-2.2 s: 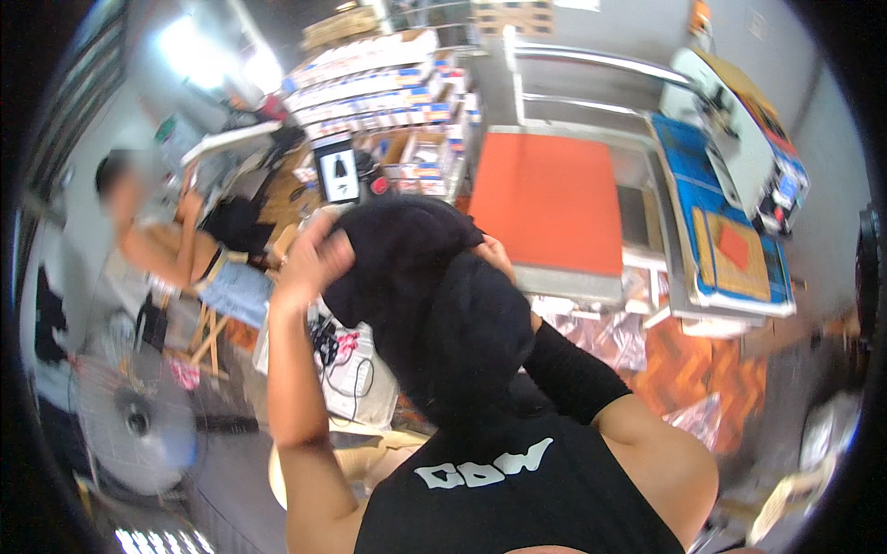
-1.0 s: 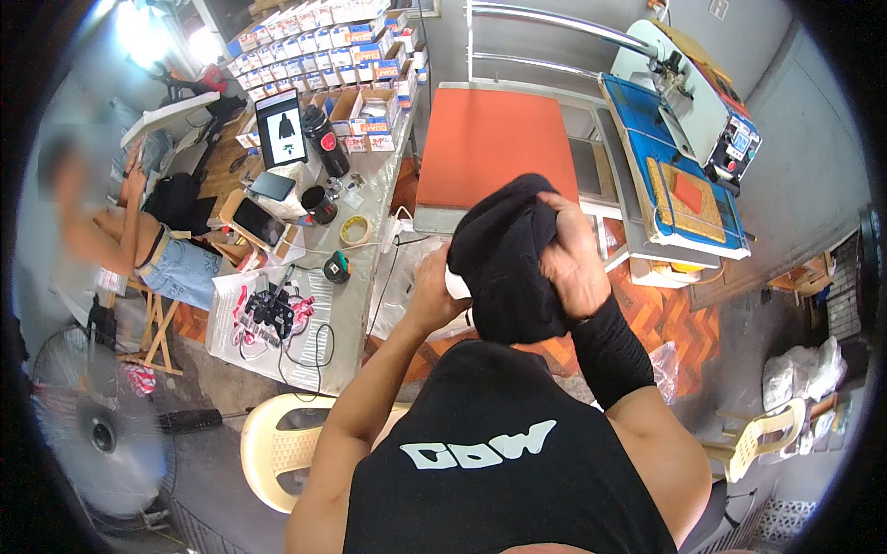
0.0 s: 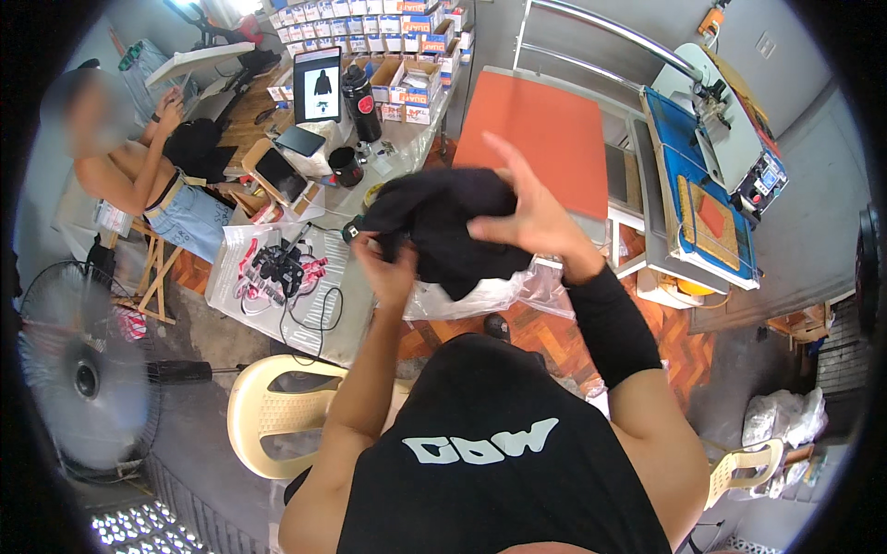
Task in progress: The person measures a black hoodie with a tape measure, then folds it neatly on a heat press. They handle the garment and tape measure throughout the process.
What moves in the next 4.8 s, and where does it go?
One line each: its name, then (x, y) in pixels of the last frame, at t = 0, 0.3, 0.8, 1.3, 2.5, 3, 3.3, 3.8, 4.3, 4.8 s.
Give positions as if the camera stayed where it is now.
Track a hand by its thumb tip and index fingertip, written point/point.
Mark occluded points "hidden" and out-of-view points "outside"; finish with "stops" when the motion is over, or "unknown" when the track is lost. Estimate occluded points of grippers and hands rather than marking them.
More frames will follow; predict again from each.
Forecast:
black hoodie: (443, 229) (458, 240) (492, 201) (536, 188) (548, 214) (579, 169) (576, 156) (558, 117) (534, 168) (525, 178)
left hand: (407, 245)/(375, 225) (393, 209)/(377, 179) (368, 197)/(371, 171) (426, 122)/(436, 103) (453, 157)/(455, 146) (420, 108)/(425, 93) (424, 105)/(424, 92) (401, 77)/(402, 87) (444, 141)/(440, 134) (437, 195)/(434, 184)
right hand: (476, 219)/(487, 143) (544, 210)/(551, 183) (614, 189)/(617, 163) (641, 139)/(630, 131) (682, 199)/(682, 188) (672, 203)/(687, 189) (672, 203)/(675, 189) (707, 166)/(701, 152) (612, 191)/(617, 190) (595, 229)/(600, 234)

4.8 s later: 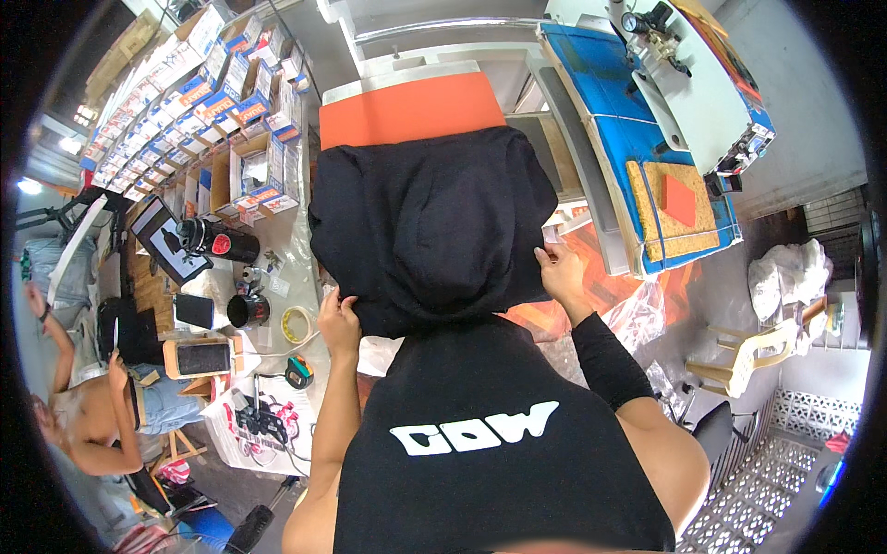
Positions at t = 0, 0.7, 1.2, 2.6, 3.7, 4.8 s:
black hoodie: (432, 229) (434, 232) (426, 234) (430, 231) (433, 244) (443, 271)
small orange silicone pads: (679, 201) (679, 201) (679, 201) (682, 202) (411, 131) (411, 131)
left hand: (347, 299)/(338, 287) (317, 281)/(321, 282) (321, 151)/(314, 151) (324, 271)/(329, 278) (333, 294)/(341, 297) (329, 220)/(334, 203)
right hand: (537, 250)/(545, 247) (559, 235)/(558, 240) (488, 115)/(503, 110) (678, 197)/(703, 205) (544, 231)/(552, 230) (534, 177)/(519, 156)

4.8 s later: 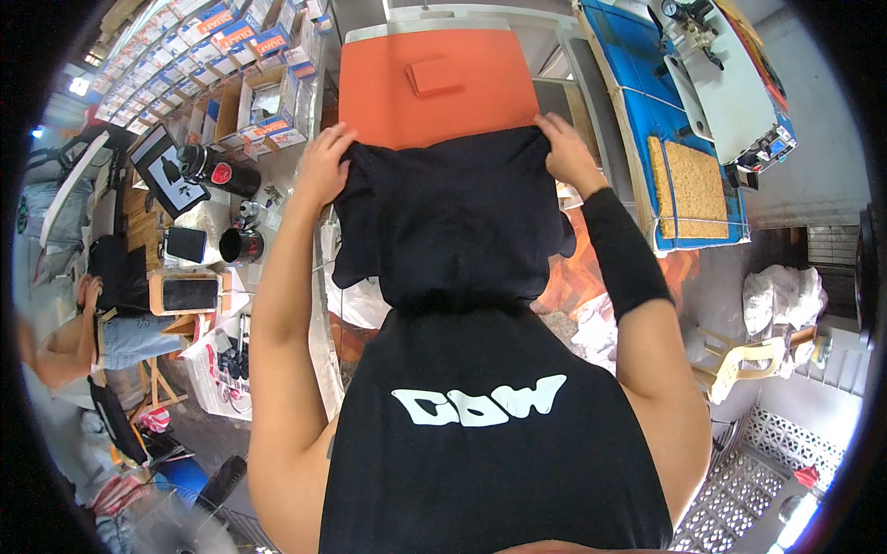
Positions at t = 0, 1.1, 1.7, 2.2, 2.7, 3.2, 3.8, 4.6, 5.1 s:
black hoodie: (450, 219) (450, 169) (451, 183) (451, 185) (448, 187) (450, 198) (450, 190) stops
left hand: (338, 154)/(346, 138) (269, 124)/(270, 117) (342, 236)/(337, 237) (337, 240)/(342, 250) (406, 236)/(390, 243) (350, 160)/(340, 155) (379, 96)/(373, 87) (424, 92)/(419, 94) (429, 102)/(418, 93)
right hand: (554, 137)/(541, 115) (610, 92)/(601, 71) (529, 221)/(540, 229) (572, 214)/(568, 210) (526, 215)/(538, 227) (545, 147)/(556, 148) (504, 82)/(506, 80) (445, 78)/(448, 71) (447, 81)/(455, 70)

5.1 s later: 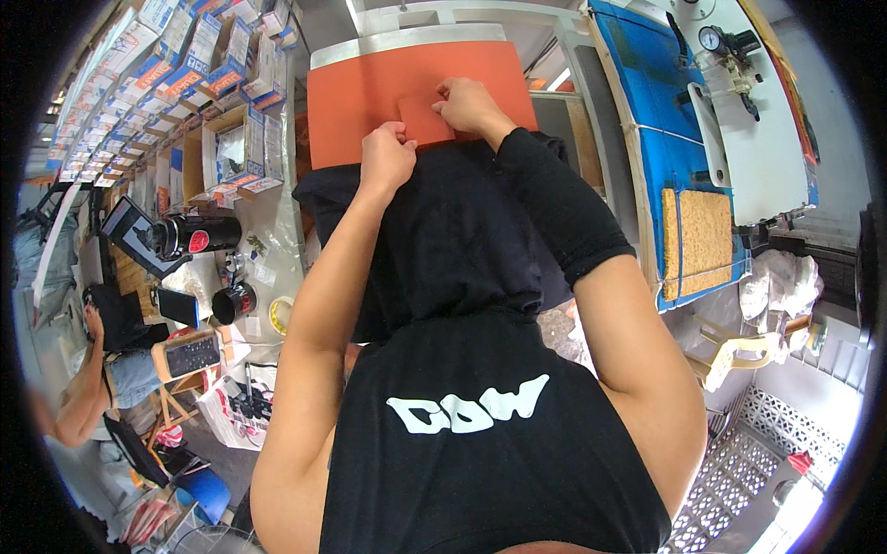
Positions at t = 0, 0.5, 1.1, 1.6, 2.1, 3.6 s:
left hand: (414, 138)/(401, 125) (422, 132)/(412, 109) (415, 143)/(417, 112) (410, 147)/(418, 117) (408, 129)/(400, 124) (462, 293)/(460, 288)
right hand: (434, 107)/(442, 91) (435, 108)/(440, 89) (456, 136)/(434, 109) (455, 145)/(435, 111) (444, 120)/(454, 107) (448, 119)/(444, 98)

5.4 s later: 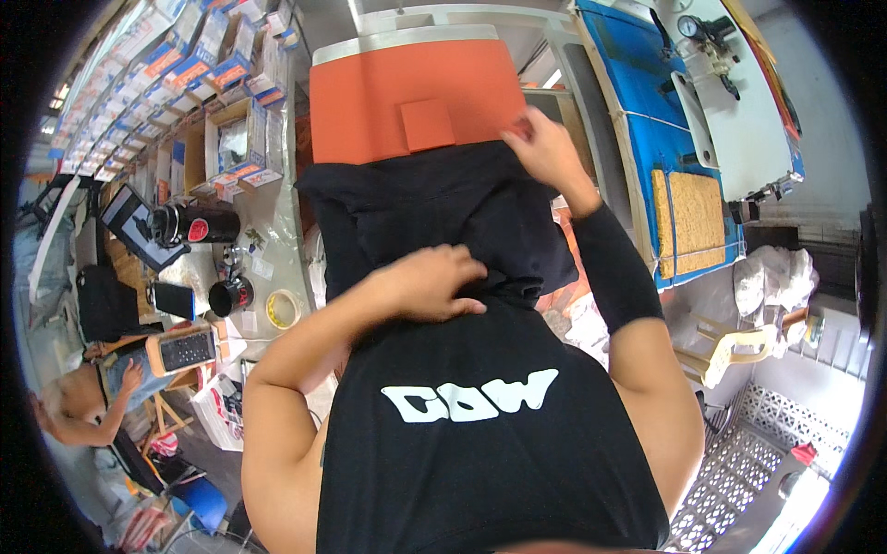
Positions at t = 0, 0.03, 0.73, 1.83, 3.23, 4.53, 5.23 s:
black hoodie: (441, 224) (439, 225) (455, 231) (432, 193) (444, 188) stops
left hand: (467, 277)/(468, 257) (474, 305)/(475, 287) (467, 248)/(467, 236) (412, 180)/(394, 175) (396, 96)/(396, 90) (397, 82)/(383, 77) (391, 115)/(392, 107)
right hand: (500, 134)/(511, 124) (514, 147)/(525, 137) (442, 249)/(430, 220) (427, 132)/(418, 118) (443, 80)/(438, 64) (459, 83)/(453, 61) (444, 146)/(440, 101)

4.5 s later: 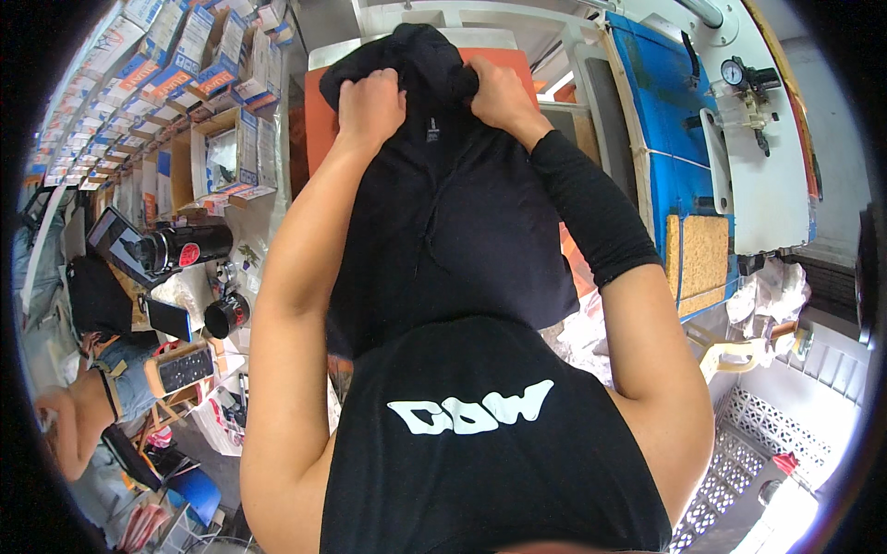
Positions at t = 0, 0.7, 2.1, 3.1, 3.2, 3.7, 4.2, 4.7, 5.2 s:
black hoodie: (446, 208) (445, 212) (441, 214) (438, 207) (440, 208) (441, 208) (428, 194) stops
small translucent transfer label: (257, 280) (257, 280) (257, 280) (257, 280) (257, 280) (257, 280) (257, 280) (257, 280) (368, 229)
left hand: (402, 92)/(388, 85) (395, 130)/(397, 122) (424, 173)/(417, 116) (411, 115)/(422, 107) (413, 120)/(425, 105) (421, 152)/(425, 108) (314, 288)/(312, 288) (272, 276)/(265, 295) (363, 255)/(358, 258)
right hand: (471, 96)/(466, 71) (452, 168)/(450, 116) (448, 174)/(435, 137) (440, 130)/(425, 98) (444, 123)/(422, 95) (461, 141)/(450, 111) (498, 189)/(493, 171) (482, 225)/(477, 211) (437, 249)/(438, 238)

